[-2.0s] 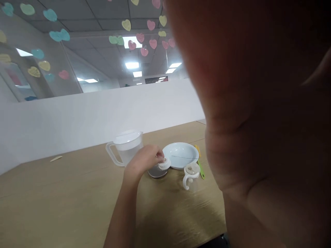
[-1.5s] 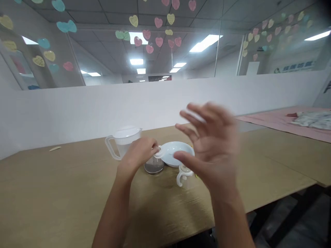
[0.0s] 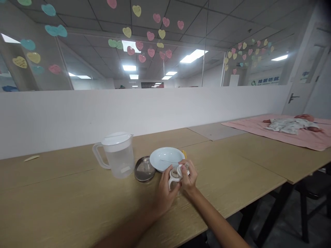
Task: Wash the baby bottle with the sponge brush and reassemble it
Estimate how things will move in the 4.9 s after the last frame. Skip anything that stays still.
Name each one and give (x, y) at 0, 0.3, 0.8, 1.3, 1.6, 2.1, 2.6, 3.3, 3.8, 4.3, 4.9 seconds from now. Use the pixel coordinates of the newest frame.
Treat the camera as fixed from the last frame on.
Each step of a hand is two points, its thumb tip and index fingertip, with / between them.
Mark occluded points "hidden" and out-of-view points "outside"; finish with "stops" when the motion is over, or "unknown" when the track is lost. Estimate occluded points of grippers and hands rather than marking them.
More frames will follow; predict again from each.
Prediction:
white bottle collar ring: (182, 170) (179, 170) (179, 167) (177, 169) (177, 170) stops
left hand: (179, 182)/(173, 166) (178, 182)/(172, 166) (179, 182)/(176, 167) (178, 182)/(172, 169) (178, 182)/(173, 169) (179, 182)/(175, 173) (180, 183)/(182, 178) (178, 181)/(174, 167) unknown
right hand: (184, 167)/(180, 165) (181, 167)/(177, 165) (178, 167)/(179, 162) (177, 167)/(175, 165) (177, 169)/(173, 166) (182, 168)/(177, 165) (184, 165)/(179, 167) (179, 174)/(179, 173) (171, 186)/(165, 178) (173, 185)/(173, 175) (173, 172)/(173, 162)

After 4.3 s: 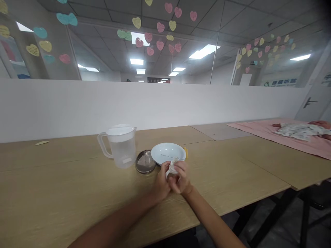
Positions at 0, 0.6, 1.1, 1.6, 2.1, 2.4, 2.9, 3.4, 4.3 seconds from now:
clear dome bottle cap: (147, 160) (147, 160) (147, 160) (147, 160) (149, 160) (150, 160) (148, 143) (175, 158) (173, 159)
left hand: (178, 175)/(174, 164) (176, 178)/(173, 161) (177, 178)/(174, 160) (176, 180)/(176, 161) (158, 154)/(160, 150) (150, 164)/(150, 151) (154, 145)/(149, 137) (177, 166)/(174, 152) (175, 168)/(171, 153)
right hand: (171, 178)/(173, 169) (172, 166)/(174, 157) (177, 168)/(173, 162) (173, 167)/(175, 164) (171, 168)/(173, 163) (170, 168)/(175, 160) (169, 167)/(177, 157) (169, 167)/(178, 153) (169, 165)/(175, 154)

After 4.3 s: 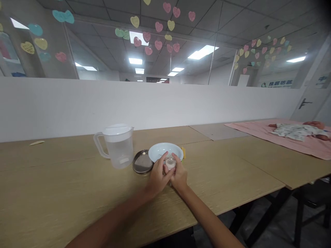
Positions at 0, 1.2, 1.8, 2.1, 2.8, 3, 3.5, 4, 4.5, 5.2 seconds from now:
white bottle collar ring: (170, 164) (170, 165) (169, 166) (169, 166) (170, 167) (169, 167) (169, 165) (168, 164) (162, 150) (145, 143)
clear silicone nipple: (170, 161) (170, 161) (169, 161) (169, 161) (169, 162) (169, 162) (169, 161) (168, 158) (160, 145) (144, 139)
clear dome bottle cap: (170, 159) (170, 160) (163, 147) (162, 150) hidden hidden hidden hidden hidden (164, 158)
clear straw with disc and white weight: hidden hidden hidden hidden hidden hidden hidden hidden (168, 166) (177, 153)
left hand: (172, 168)/(168, 153) (177, 170)/(169, 155) (166, 149)/(161, 142) (163, 156)/(162, 144) (170, 170)/(178, 156) (170, 170)/(175, 159) (172, 166)/(172, 153) (172, 167)/(168, 149) (165, 152)/(161, 142) (149, 148)/(150, 143)
right hand: (166, 166)/(172, 154) (167, 166)/(176, 153) (164, 168)/(171, 156) (165, 168)/(170, 157) (166, 169)/(172, 155) (165, 171)/(171, 156) (165, 170)/(173, 154) (163, 170)/(172, 155) (164, 168)/(167, 160) (172, 149)/(177, 146)

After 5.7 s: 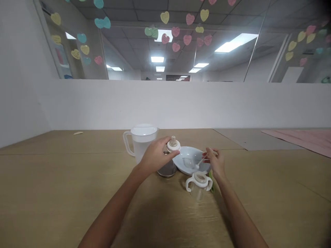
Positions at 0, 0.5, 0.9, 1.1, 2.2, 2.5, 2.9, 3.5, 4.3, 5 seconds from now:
white bottle collar ring: (173, 146) (178, 148) (183, 150) (191, 156) (220, 150) (213, 153) (202, 163) (201, 166) (199, 170) (199, 170)
clear silicone nipple: (173, 141) (176, 143) (182, 146) (188, 152) (183, 153) (183, 160) hidden hidden hidden hidden
clear straw with disc and white weight: (204, 158) (198, 157) (198, 160) hidden hidden hidden hidden hidden hidden hidden
translucent pitcher with white lid: (144, 143) (144, 143) (144, 143) (144, 143) (144, 143) (144, 143) (144, 143) (144, 144) (153, 143) (158, 143)
left hand: (179, 151)/(178, 144) (182, 152)/(180, 148) (187, 156)/(183, 150) (195, 161)/(190, 153) (187, 147)/(182, 151) (185, 164)/(185, 160) (184, 156)/(184, 156) (137, 131)/(130, 128) (164, 146)/(153, 123) (168, 156)/(168, 129)
right hand: (207, 149)/(210, 150) (211, 150)/(201, 151) (205, 150)/(196, 153) (206, 149)/(199, 149) (222, 153)/(214, 146) (210, 149)/(214, 149) (200, 161)/(199, 162) (198, 164)/(198, 169) (206, 158)/(204, 159) (205, 157)/(203, 160)

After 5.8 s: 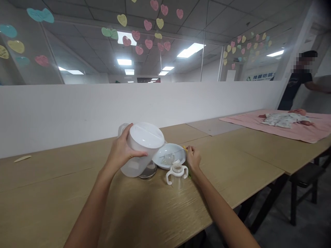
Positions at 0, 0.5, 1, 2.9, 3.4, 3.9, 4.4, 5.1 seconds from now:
clear straw with disc and white weight: hidden hidden hidden hidden hidden hidden (167, 149) (167, 137)
translucent pitcher with white lid: (141, 149) (148, 151) (148, 151) (121, 151) stops
yellow sponge brush with green handle: (188, 160) (189, 161) (188, 161) (188, 161) (188, 156) (190, 156) (198, 149) (189, 143)
left hand: (146, 151)/(133, 124) (160, 168)/(160, 135) (159, 167)/(157, 134) (132, 140)/(106, 123) (177, 154)/(176, 160) unknown
right hand: (190, 147)/(186, 149) (189, 147)/(185, 150) (187, 147)/(184, 150) (187, 158)/(187, 162) (186, 158)/(185, 161) (186, 156)/(186, 160) (196, 153)/(196, 152) (189, 153)/(185, 145)

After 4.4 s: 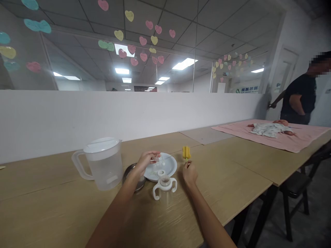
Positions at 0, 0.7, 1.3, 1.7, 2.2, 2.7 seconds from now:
clear straw with disc and white weight: (156, 161) (155, 148) (152, 146) (155, 150) (150, 147) (152, 152)
yellow sponge brush with green handle: (187, 161) (174, 155) (170, 158) (172, 155) (173, 154) (170, 155)
left hand: (156, 156)/(160, 154) (156, 146)/(157, 148) (153, 144)/(154, 143) (156, 145)/(156, 145) (152, 145)/(151, 145) (154, 149)/(153, 149)
right hand: (187, 164)/(187, 163) (179, 164)/(176, 156) (178, 167)/(172, 159) (179, 165)/(174, 156) (181, 164)/(176, 157) (178, 165)/(173, 158)

